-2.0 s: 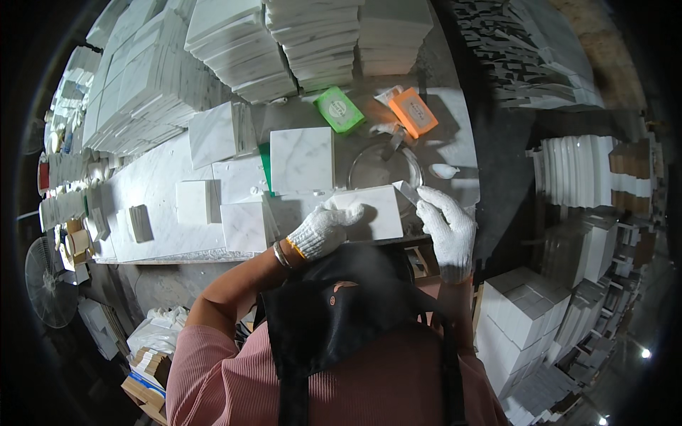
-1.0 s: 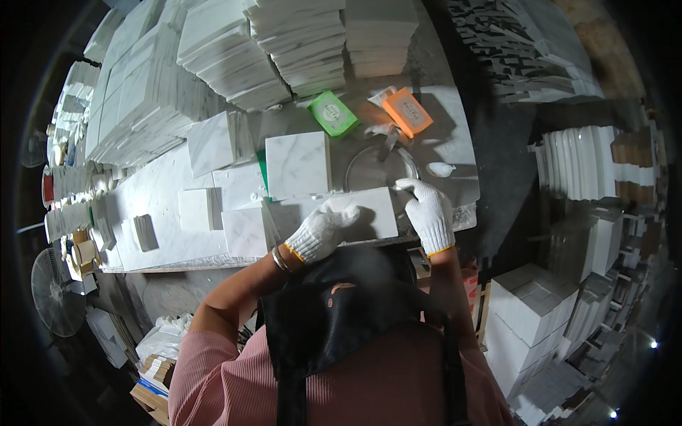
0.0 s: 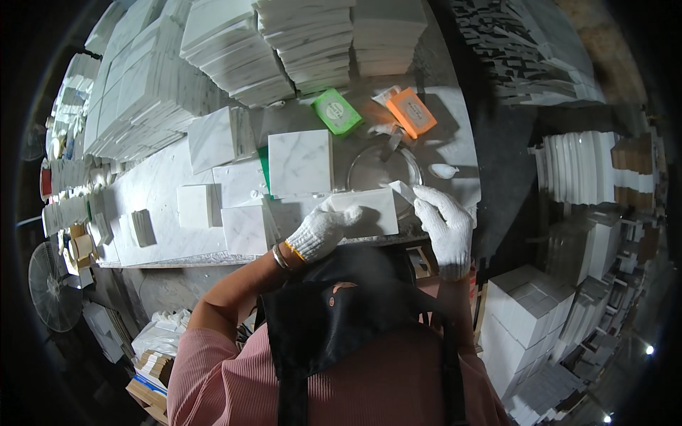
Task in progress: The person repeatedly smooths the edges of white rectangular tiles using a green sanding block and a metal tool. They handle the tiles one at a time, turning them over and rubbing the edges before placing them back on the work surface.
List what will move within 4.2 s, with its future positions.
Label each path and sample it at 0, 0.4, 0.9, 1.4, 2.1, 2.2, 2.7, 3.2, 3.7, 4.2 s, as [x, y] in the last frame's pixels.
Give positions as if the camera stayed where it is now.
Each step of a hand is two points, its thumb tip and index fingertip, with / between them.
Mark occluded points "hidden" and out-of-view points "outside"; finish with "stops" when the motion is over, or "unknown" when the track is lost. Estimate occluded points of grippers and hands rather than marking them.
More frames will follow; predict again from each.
small white glue bottle: [443, 170] [443, 170] [443, 170] [450, 178] [426, 204] [425, 204] [425, 205] [424, 206] [456, 181] [443, 167]
right hand: [419, 206]/[419, 191] [421, 200]/[421, 186] [439, 193]/[450, 185] [440, 183]/[448, 169] [425, 215]/[432, 192] [424, 215]/[431, 193] [422, 216]/[429, 194] [422, 216]/[428, 194] [449, 186]/[457, 177] [446, 184]/[454, 168]

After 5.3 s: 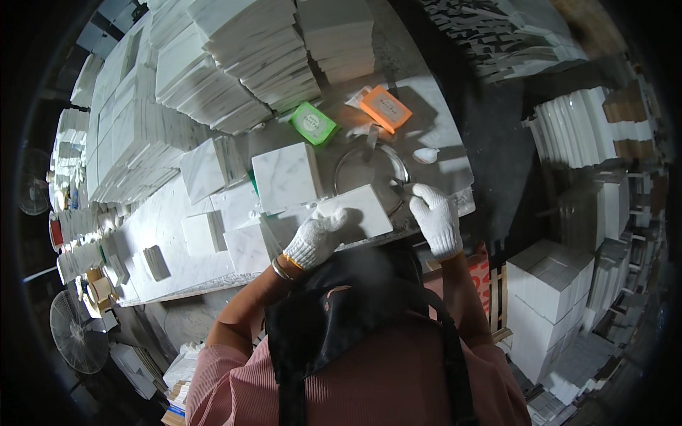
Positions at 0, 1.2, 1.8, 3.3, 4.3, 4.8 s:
small white glue bottle: [426, 154] [426, 154] [426, 154] [414, 192] [427, 185] [432, 181]

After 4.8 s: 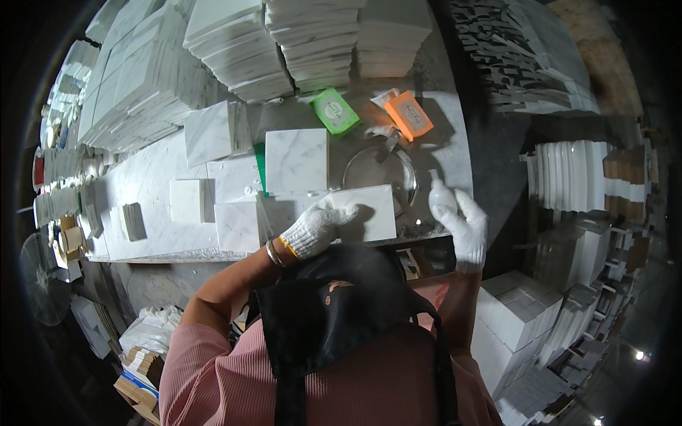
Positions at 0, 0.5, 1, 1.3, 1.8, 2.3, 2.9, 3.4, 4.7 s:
white square marble tile: [363, 213] [361, 214] [359, 214] [357, 214] [357, 212] [359, 212] [370, 219] [338, 209] [309, 160]
flat metal scraper blade: hidden hidden [402, 201] [410, 193] [407, 190] [412, 187] [409, 197] [394, 194] [360, 160]
small white glue bottle: [441, 196] [440, 172] stops
left hand: [358, 211]/[365, 207] [354, 211]/[364, 207] [355, 214]/[361, 209] [349, 216]/[355, 209] [351, 209]/[359, 201] [355, 210]/[365, 203] [361, 224]/[372, 206] [328, 206]/[338, 191] [302, 169]/[296, 109]
right hand: [436, 206]/[441, 193] [432, 177]/[440, 163] [407, 219]/[414, 197] [420, 203]/[420, 191] [429, 205]/[424, 191] [428, 203]/[429, 186] [416, 205]/[415, 192] [408, 202]/[403, 191] [384, 172]/[379, 159]

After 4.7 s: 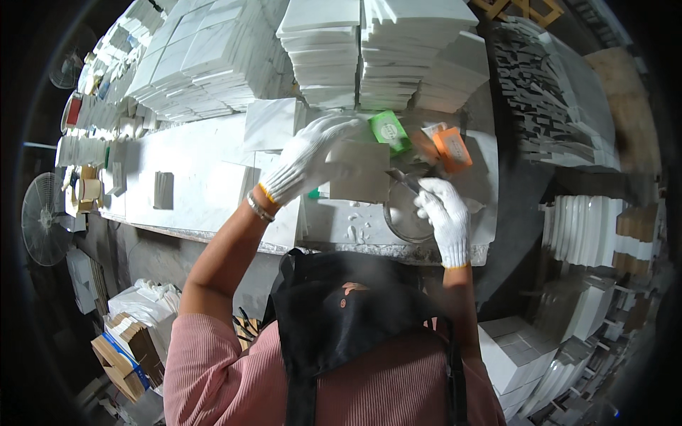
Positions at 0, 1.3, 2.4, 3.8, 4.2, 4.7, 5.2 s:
white square marble tile: [359, 171] [357, 172] [359, 168] [361, 171] [346, 175] stops
flat metal scraper blade: [405, 181] [379, 184] [372, 178] [417, 191] [387, 182] [382, 186] [381, 189]
left hand: [350, 178]/[357, 122] [343, 206]/[347, 139] [336, 205]/[346, 137] [357, 199]/[365, 143] [348, 206]/[341, 152] [352, 211]/[344, 164] [351, 211]/[344, 171]
right hand: [425, 195]/[421, 184] [390, 205]/[387, 182] [379, 200]/[379, 178] [422, 214]/[425, 202] [397, 203]/[401, 183] [391, 205]/[393, 187] [392, 210]/[389, 190]

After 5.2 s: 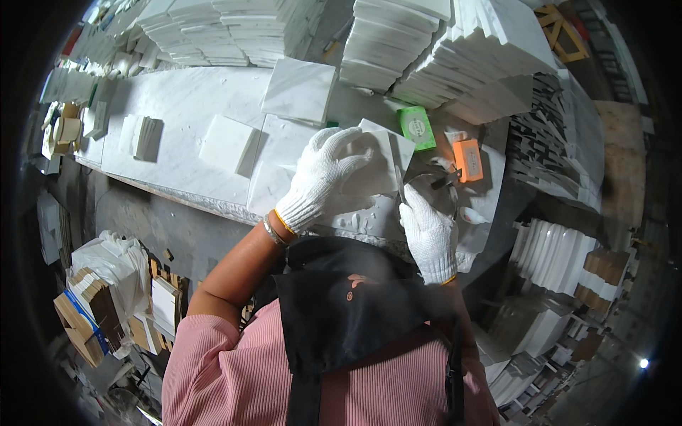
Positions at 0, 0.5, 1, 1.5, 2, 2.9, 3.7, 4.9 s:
white square marble tile: [368, 163] [366, 164] [365, 160] [377, 170] [381, 166] [379, 169] [375, 166] [382, 212]
flat metal scraper blade: [401, 184] [398, 182] [413, 194] [435, 177] [391, 167] [398, 152] [400, 154] [416, 176]
left hand: [364, 200]/[368, 158] [361, 198]/[366, 159] [348, 193]/[369, 152] [370, 175]/[370, 154] [367, 169]/[376, 150] [373, 172]/[371, 151] [373, 171]/[370, 149] [394, 173]/[408, 185]
right hand: [406, 208]/[408, 187] [398, 205]/[403, 187] [420, 205]/[413, 199] [441, 192]/[439, 183] [423, 171]/[410, 153] [420, 183]/[417, 155] [412, 184]/[416, 160] [415, 218]/[409, 203]

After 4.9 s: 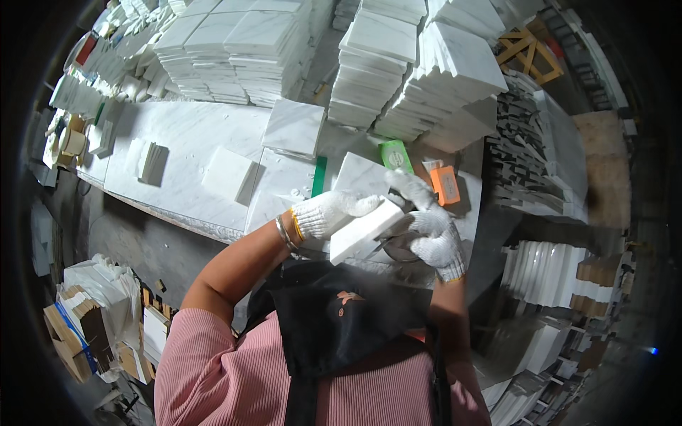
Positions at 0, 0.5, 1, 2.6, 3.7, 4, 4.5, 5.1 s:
white square marble tile: [368, 232] [367, 202] [370, 191] [370, 193] [362, 194] stops
flat metal scraper blade: [396, 198] [394, 207] [391, 185] [422, 196] [403, 237] [361, 229] [424, 241] [411, 250]
left hand: [377, 196]/[391, 208] [360, 219]/[361, 189] [363, 195]/[368, 180] [364, 199]/[368, 181] [362, 192]/[367, 168] [364, 252]/[352, 246] [349, 233]/[345, 227] [355, 240]/[356, 195]
right hand: [397, 235]/[391, 222] [388, 215]/[387, 206] [414, 197]/[406, 178] [433, 217]/[434, 195] [401, 254]/[411, 226] [367, 256]/[380, 218] [426, 254]/[434, 234] [411, 246]/[418, 238]

